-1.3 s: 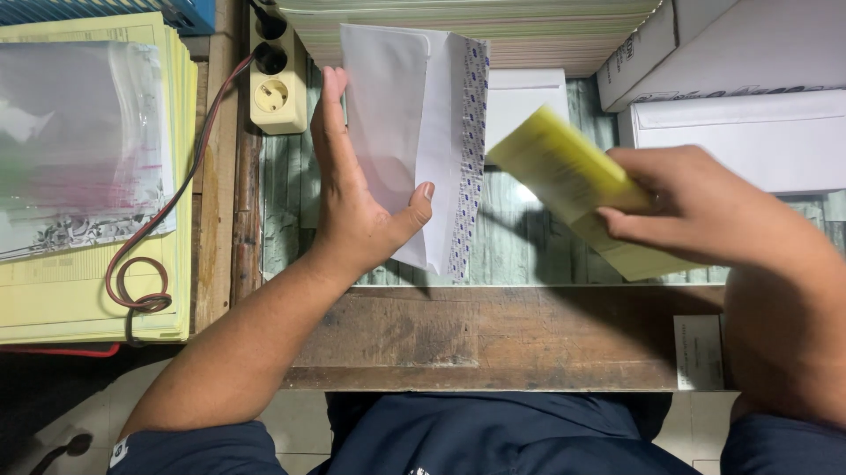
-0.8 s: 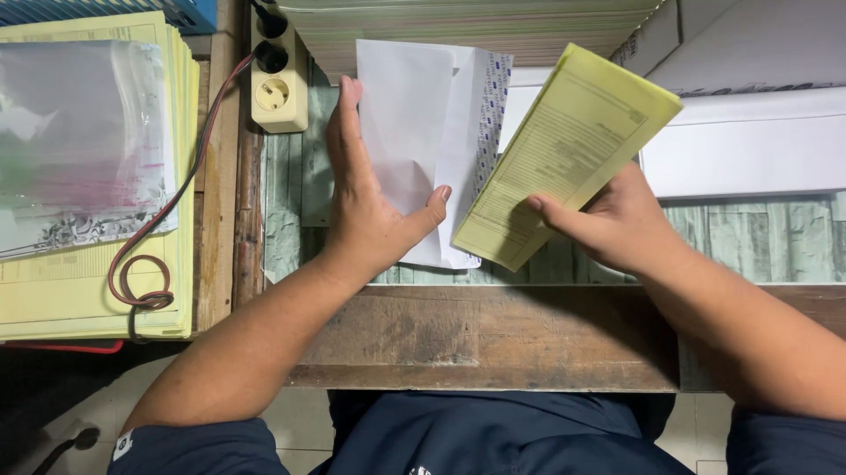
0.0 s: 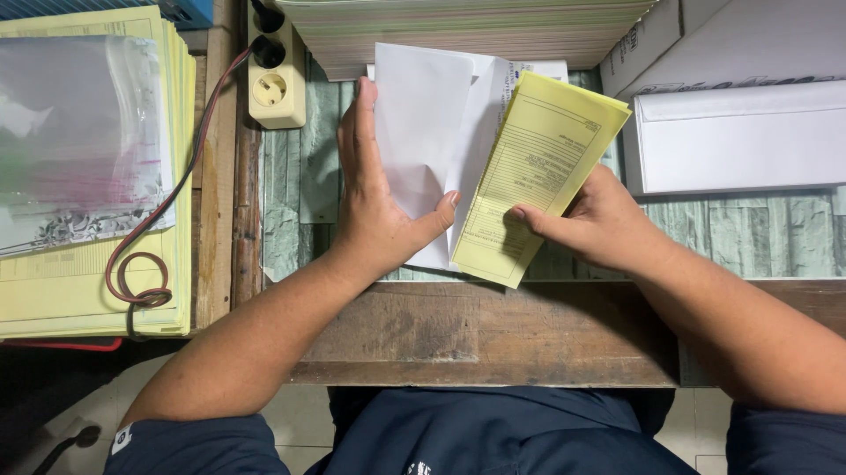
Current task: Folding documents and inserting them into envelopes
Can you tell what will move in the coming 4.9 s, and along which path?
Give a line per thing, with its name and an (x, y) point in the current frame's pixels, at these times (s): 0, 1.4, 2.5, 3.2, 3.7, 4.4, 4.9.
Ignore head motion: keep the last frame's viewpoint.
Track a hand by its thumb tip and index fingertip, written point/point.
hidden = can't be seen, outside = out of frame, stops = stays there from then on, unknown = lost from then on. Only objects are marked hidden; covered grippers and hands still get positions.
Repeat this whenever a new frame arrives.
white envelope: (434, 156) (475, 177) (494, 186) (484, 189) (449, 182) (468, 117) (460, 85)
left hand: (453, 194)/(363, 89) (442, 191)/(419, 108) (453, 204)/(439, 122) (461, 204)/(440, 142) (459, 188)/(445, 174) (413, 167)/(350, 110) (386, 139)/(383, 143)
right hand: (519, 215)/(510, 186) (536, 210)/(523, 178) (521, 202)/(515, 175) (579, 142)/(589, 107) (526, 203)/(502, 196) (573, 134)/(593, 111) (606, 87)/(632, 63)

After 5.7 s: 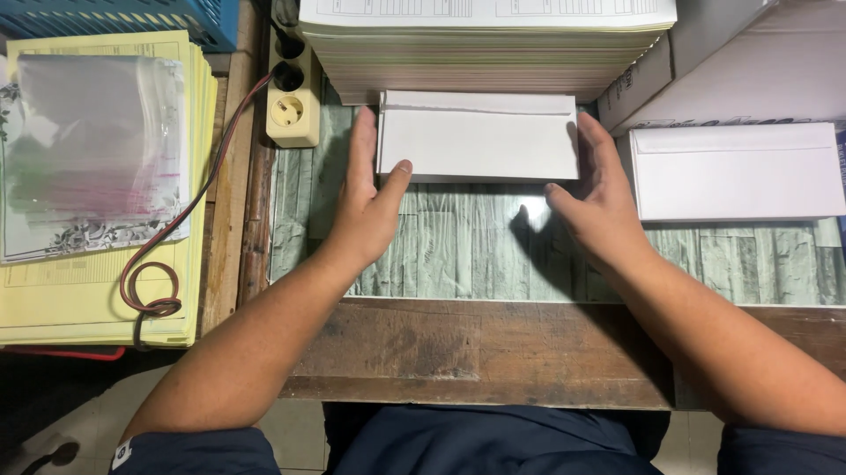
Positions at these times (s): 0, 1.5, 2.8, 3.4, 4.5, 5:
white printed form: (486, 11) (486, 11) (486, 11) (486, 11) (486, 11) outside
left hand: (405, 167)/(366, 110) (451, 186)/(465, 147) (440, 188)/(459, 156) (455, 203)/(457, 157) (454, 215)/(440, 209) (448, 212)/(440, 212)
right hand: (550, 193)/(581, 118) (515, 189)/(500, 142) (515, 195)/(492, 158) (515, 199)/(495, 155) (628, 36)/(597, 12) (602, 39)/(574, 39)

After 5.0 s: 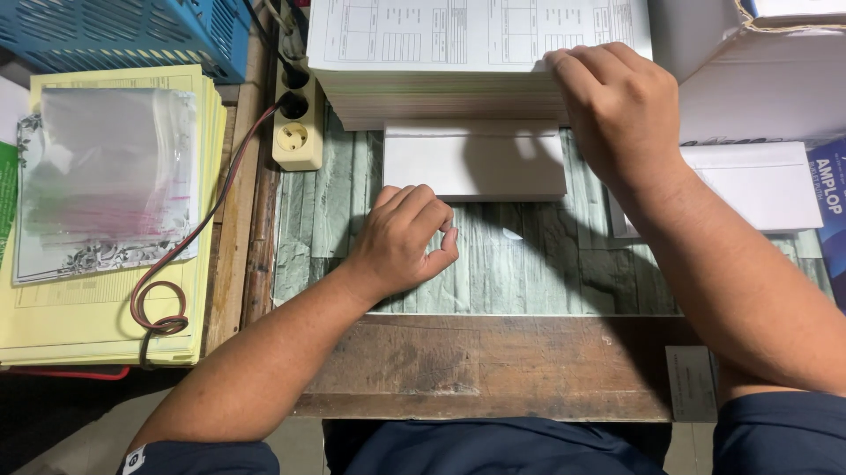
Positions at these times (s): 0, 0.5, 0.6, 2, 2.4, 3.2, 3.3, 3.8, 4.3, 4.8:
white printed form: (478, 29) (486, 39) (486, 40) (479, 37) (479, 37) (486, 51) (484, 44) (573, 71) (564, 345) (534, 349)
pale green printed form: hidden hidden hidden hidden hidden (512, 104) (512, 104) (392, 46) (482, 25) (485, 49)
left hand: (447, 229)/(440, 228) (454, 232)/(452, 234) (455, 232)/(453, 234) (460, 239)/(459, 239) (461, 241)/(457, 241) (460, 230)/(477, 199) (457, 217)/(469, 170) (528, 196)/(490, 105) (539, 146)/(503, 43) (403, 191)/(495, 274)
right hand: (585, 69)/(560, 69) (587, 55)/(581, 87) (563, 66)/(557, 63) (536, 70)/(548, 66) (552, 64)/(554, 69) (548, 84)/(567, 95) (551, 71)/(569, 86) (545, 152)/(558, 164) (588, 472)/(541, 447) (639, 299)/(616, 280)

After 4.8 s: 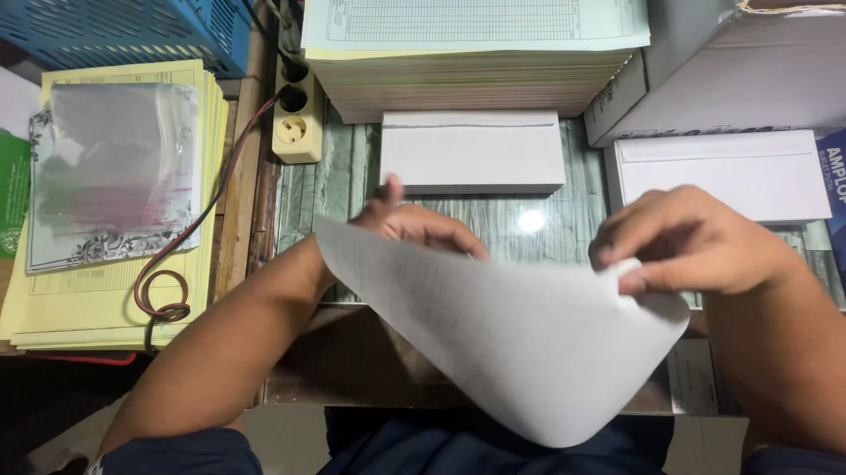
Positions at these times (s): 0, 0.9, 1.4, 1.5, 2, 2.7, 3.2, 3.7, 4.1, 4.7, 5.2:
white printed form: (516, 336) (460, 283) (473, 293) (475, 291) (463, 285) (454, 286) stops
left hand: (389, 180)/(485, 263) (372, 271)/(332, 244) (453, 325)/(464, 268) (456, 321)/(466, 262) (461, 314)/(468, 251) (465, 307)/(470, 233) (474, 318)/(474, 232) (473, 325)/(469, 230) (473, 324)/(472, 227) (477, 338)/(472, 227) (476, 336)/(474, 228)
right hand: (626, 288)/(601, 268) (575, 258)/(573, 194) (585, 251)/(589, 251) (590, 262)/(589, 246) (535, 324)/(513, 277) (520, 322)/(507, 278) (520, 321)/(504, 279) stops

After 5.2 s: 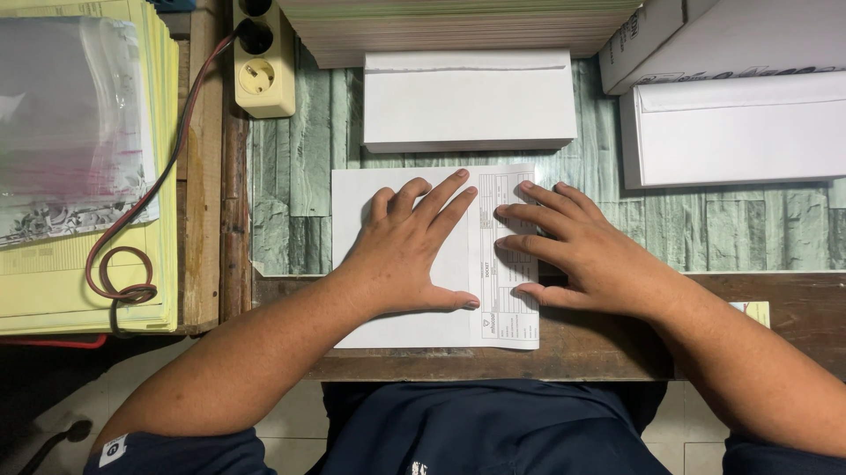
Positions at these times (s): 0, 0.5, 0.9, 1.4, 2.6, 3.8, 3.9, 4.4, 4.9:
right hand: (519, 294)/(500, 244) (518, 295)/(498, 242) (519, 295)/(500, 243) (527, 281)/(513, 209) (574, 385)/(551, 369) (557, 287)/(530, 240) (555, 257)/(531, 211) (538, 225)/(538, 160) (546, 246)/(586, 144)

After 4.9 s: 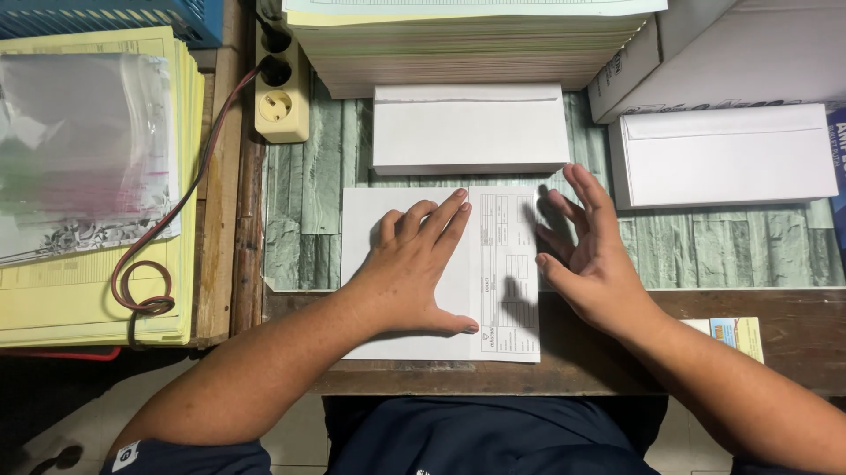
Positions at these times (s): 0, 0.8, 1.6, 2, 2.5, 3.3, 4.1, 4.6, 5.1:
white printed form: (453, 273) (445, 290) (466, 287) (470, 275) (485, 275) (465, 275) stops
left hand: (478, 332)/(466, 210) (476, 302)/(453, 175) (293, 232)/(345, 195) (464, 302)/(485, 251) (465, 310)/(490, 259) (441, 282)/(447, 214) (467, 306)/(463, 225) (472, 307)/(465, 221) (466, 320)/(461, 216)
right hand: (544, 262)/(579, 168) (520, 308)/(520, 213) (557, 321)/(566, 326) (557, 287)/(520, 278) (542, 287)/(541, 277) (505, 296)/(494, 259) (505, 296)/(514, 248) (513, 297)/(518, 246) (544, 294)/(541, 272)

